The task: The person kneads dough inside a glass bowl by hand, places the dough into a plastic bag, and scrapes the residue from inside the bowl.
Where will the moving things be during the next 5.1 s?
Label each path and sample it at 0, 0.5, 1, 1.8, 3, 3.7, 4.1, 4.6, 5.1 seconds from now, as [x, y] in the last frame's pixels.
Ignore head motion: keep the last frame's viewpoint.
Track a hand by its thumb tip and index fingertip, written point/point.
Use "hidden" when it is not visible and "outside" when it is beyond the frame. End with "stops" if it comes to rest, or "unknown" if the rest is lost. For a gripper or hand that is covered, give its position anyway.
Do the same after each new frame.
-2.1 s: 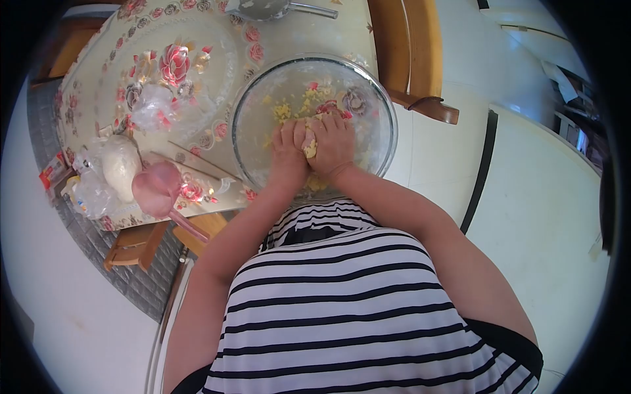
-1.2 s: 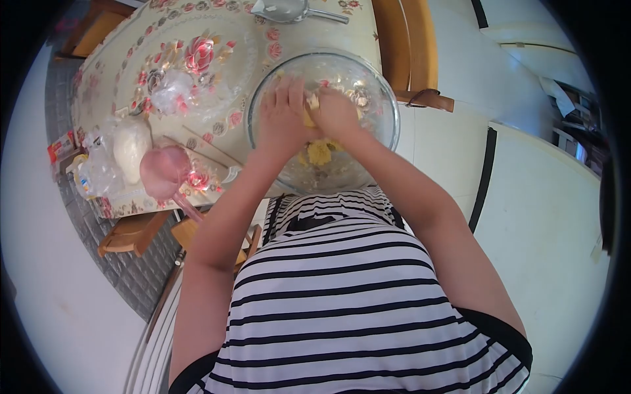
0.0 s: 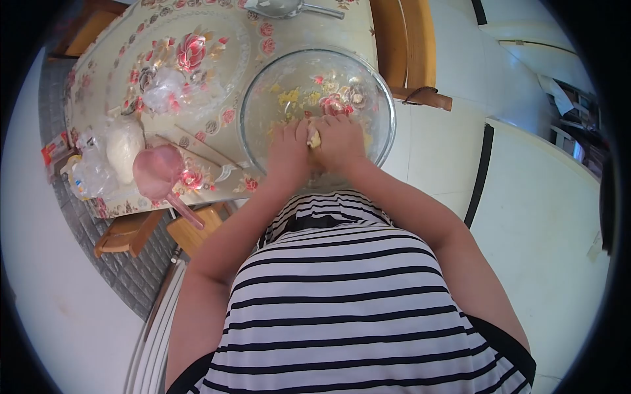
yellow dough: [317, 146] [317, 130] [302, 108] [309, 98] [311, 129] [317, 126] [313, 116] [312, 119] [310, 122]
large glass bowl: [317, 120] [317, 120] [317, 120] [317, 120] [317, 120] [317, 120] [310, 116] [311, 115] [299, 122]
left hand: [319, 164]/[307, 123] [311, 150]/[305, 120] [303, 125]/[286, 85] [298, 108]/[289, 81] [311, 145]/[302, 112] [313, 143]/[294, 113] [290, 103]/[276, 94] [318, 71]/[328, 77] [317, 108]/[300, 75]
right hand: [312, 137]/[316, 129] [311, 123]/[316, 116] [297, 90]/[302, 83] [298, 83]/[301, 77] [314, 112]/[317, 107] [309, 106]/[313, 101] [347, 84]/[348, 75] [351, 70]/[342, 74] [312, 79]/[312, 77]

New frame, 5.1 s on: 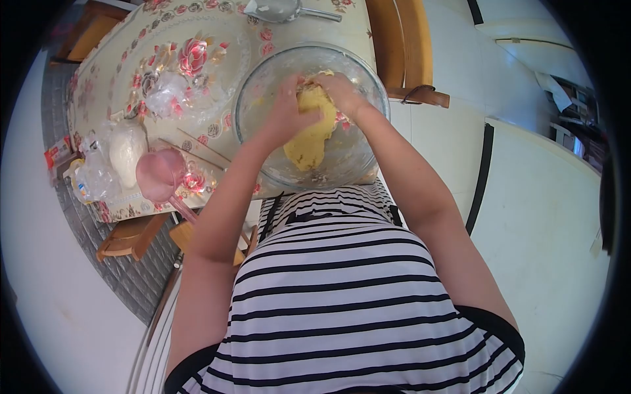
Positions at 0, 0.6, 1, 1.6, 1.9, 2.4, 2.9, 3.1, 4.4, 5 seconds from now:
yellow dough: [311, 123] [307, 139] [306, 135] [298, 153] [290, 147] [294, 136] [294, 140] [296, 137] [300, 141] [279, 111]
left hand: [318, 109]/[300, 77] [308, 135]/[295, 100] [308, 121]/[292, 96] [305, 166]/[282, 115] [291, 148]/[281, 116] [287, 131]/[276, 110] [299, 150]/[283, 112] [297, 141]/[287, 114] [301, 152]/[285, 128] [282, 127]/[266, 89]
right hand: [312, 80]/[312, 79] [294, 107]/[299, 95] [290, 99]/[296, 87] [290, 144]/[291, 133] [284, 138]/[286, 126] [280, 116]/[280, 106] [289, 125]/[292, 119] [289, 119]/[294, 115] [295, 121]/[300, 116] [281, 87]/[286, 79]

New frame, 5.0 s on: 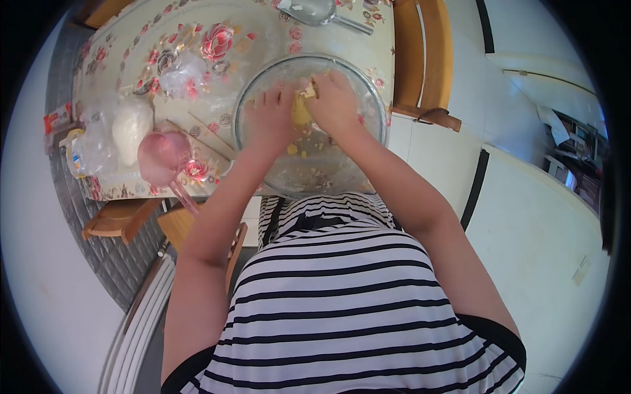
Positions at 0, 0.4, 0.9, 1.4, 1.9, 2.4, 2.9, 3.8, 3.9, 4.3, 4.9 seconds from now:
left hand: [300, 127]/[293, 87] [302, 119]/[300, 88] [307, 134]/[297, 107] [305, 126]/[315, 121] [295, 131]/[316, 115] [299, 135]/[321, 125] [302, 121]/[322, 115] [342, 152]/[311, 119] [357, 159]/[328, 115] [352, 147]/[330, 112] [335, 119]/[321, 100]
right hand: [309, 87]/[313, 81] [305, 95]/[308, 87] [312, 112]/[322, 86] [305, 152]/[299, 125] [290, 156]/[275, 133] [290, 136]/[292, 133] [293, 122]/[302, 107] [360, 94]/[327, 82] [361, 99]/[326, 84] [365, 104]/[335, 87] [347, 123]/[316, 114]

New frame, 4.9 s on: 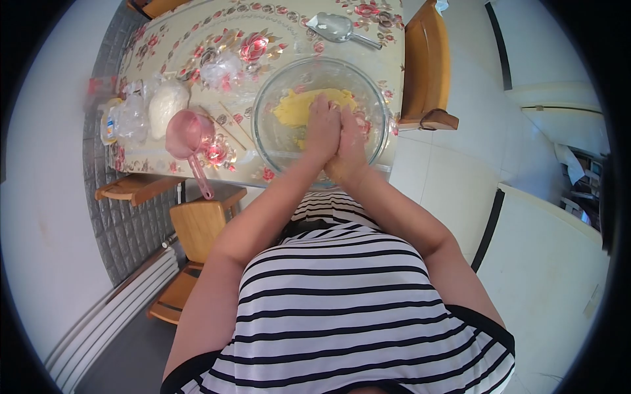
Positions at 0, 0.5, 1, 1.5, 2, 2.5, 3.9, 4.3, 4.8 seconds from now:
left hand: [340, 111]/[331, 97] [315, 104]/[326, 98] [322, 120]/[323, 103] [330, 123]/[337, 113] [310, 107]/[311, 110] [304, 105]/[317, 111] [305, 100]/[302, 116] [296, 100]/[311, 95] [331, 130]/[334, 110]
right hand: [347, 106]/[323, 100] [321, 97]/[313, 78] [334, 95]/[317, 95] [334, 94]/[329, 106] [309, 147]/[303, 120] [316, 145]/[310, 142] [312, 130]/[305, 118] [293, 130]/[282, 110] [288, 127]/[275, 100]

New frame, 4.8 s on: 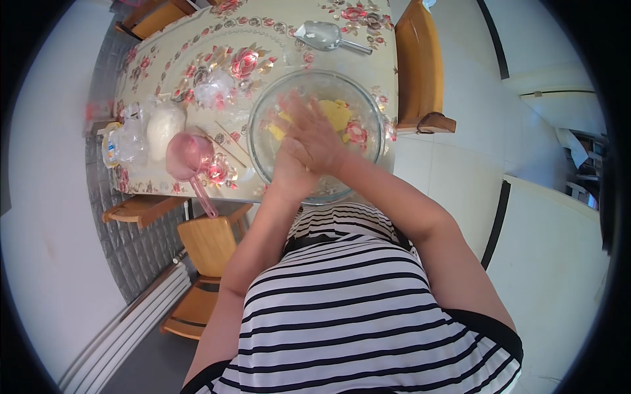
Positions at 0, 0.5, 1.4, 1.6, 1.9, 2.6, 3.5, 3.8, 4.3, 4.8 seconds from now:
yellow dough: [312, 117] [312, 117] [314, 136] [314, 136] [313, 147] [319, 152] [289, 137] stops
left hand: [325, 148]/[328, 126] [319, 145]/[323, 128] [316, 158]/[301, 124] [312, 155]/[303, 123] [315, 165]/[302, 130] [321, 174]/[311, 144] [257, 111]/[252, 96] [259, 109]/[257, 95] [262, 110]/[258, 97] [264, 110]/[261, 100]
right hand: [282, 149]/[267, 123] [293, 140]/[278, 123] [309, 128]/[316, 127] [310, 125]/[315, 124] [317, 123]/[323, 125] [321, 134]/[327, 139] [280, 166]/[285, 162] [287, 116]/[294, 117] [321, 108]/[326, 111] [286, 137]/[290, 136]

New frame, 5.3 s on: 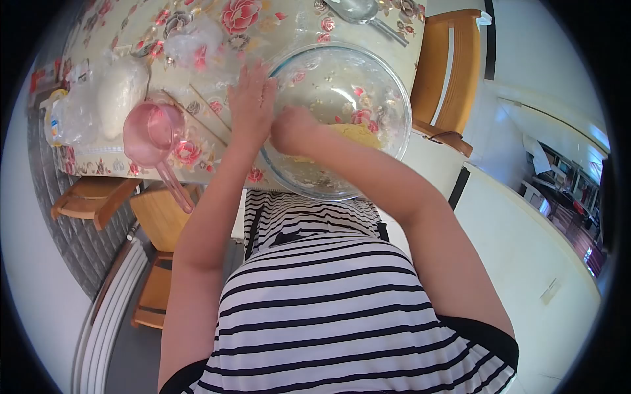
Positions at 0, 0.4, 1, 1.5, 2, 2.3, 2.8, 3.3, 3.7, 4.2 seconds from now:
yellow dough: [335, 142] [335, 142] [340, 151] [336, 131] [341, 145] [340, 152] [349, 134] [347, 139] stops
left hand: [273, 83]/[267, 66] [275, 83]/[265, 62] [320, 165]/[317, 120] [317, 142]/[319, 91] [319, 151]/[314, 103] [316, 158]/[308, 118] [320, 143]/[317, 95] [323, 152]/[314, 108] [321, 152]/[315, 110] [332, 164]/[322, 118]
right hand: [281, 127]/[287, 126] [350, 107]/[352, 112] [344, 124]/[348, 125] [330, 121]/[338, 121] [338, 121]/[342, 116] [341, 126]/[344, 131] [346, 111]/[350, 102] [345, 110]/[352, 104] [349, 114]/[350, 116] [348, 116]/[355, 114]

